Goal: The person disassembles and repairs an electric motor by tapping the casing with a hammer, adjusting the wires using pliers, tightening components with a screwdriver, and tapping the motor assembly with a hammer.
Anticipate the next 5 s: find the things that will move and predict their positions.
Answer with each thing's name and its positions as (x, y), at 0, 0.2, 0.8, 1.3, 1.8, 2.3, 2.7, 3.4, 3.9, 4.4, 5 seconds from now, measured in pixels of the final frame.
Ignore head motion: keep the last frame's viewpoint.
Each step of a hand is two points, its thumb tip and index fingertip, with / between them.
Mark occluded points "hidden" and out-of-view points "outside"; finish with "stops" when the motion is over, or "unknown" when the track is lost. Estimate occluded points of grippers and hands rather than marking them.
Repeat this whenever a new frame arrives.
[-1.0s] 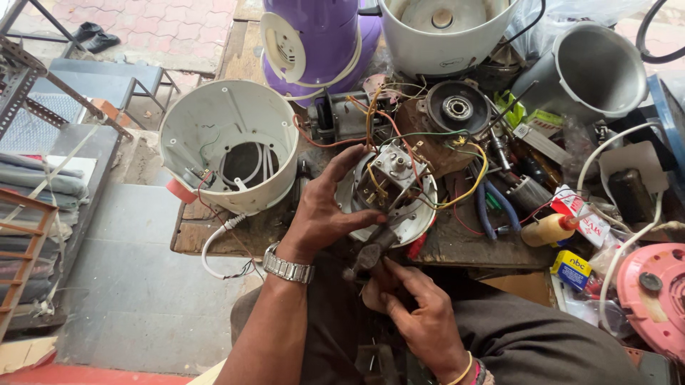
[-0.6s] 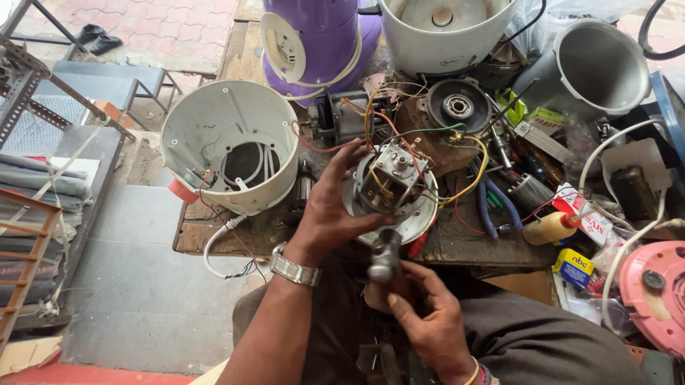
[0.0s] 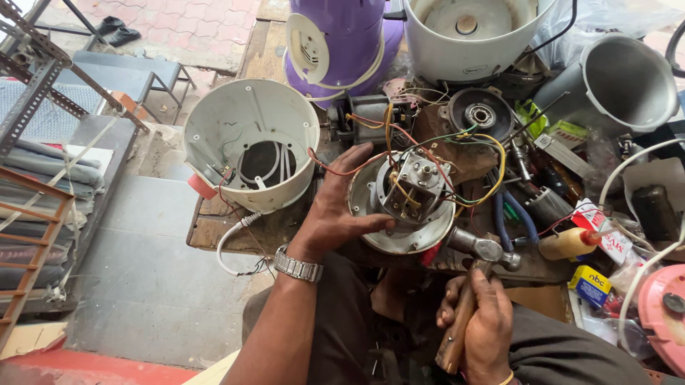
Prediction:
ball-peen hammer with wooden handle: (472, 287) (468, 286) (469, 284) (470, 286) (473, 285) (486, 280) (490, 271) (485, 246) (483, 243) (481, 242) (485, 238)
electric motor with coloured wires: (413, 187) (411, 189) (426, 195) (433, 205) (440, 216) (433, 204) (419, 180) (418, 164) (415, 182) stops
left hand: (392, 229)/(368, 148) (389, 227)/(375, 157) (420, 232)/(395, 169) (423, 247)/(408, 159) (430, 254)/(419, 171) (425, 248)/(415, 160) (413, 225)/(403, 141) (420, 193)/(395, 135) (416, 221)/(402, 150) (393, 210)/(401, 142) (412, 221)/(386, 144)
right hand: (480, 273)/(466, 276) (481, 271)/(458, 275) (476, 268)/(462, 275) (474, 268)/(464, 272) (475, 269)/(465, 273) (489, 264)/(477, 272) (477, 287)/(484, 250) (465, 273)/(476, 242) (459, 274)/(470, 245) (458, 274)/(470, 246) (463, 268)/(474, 243)

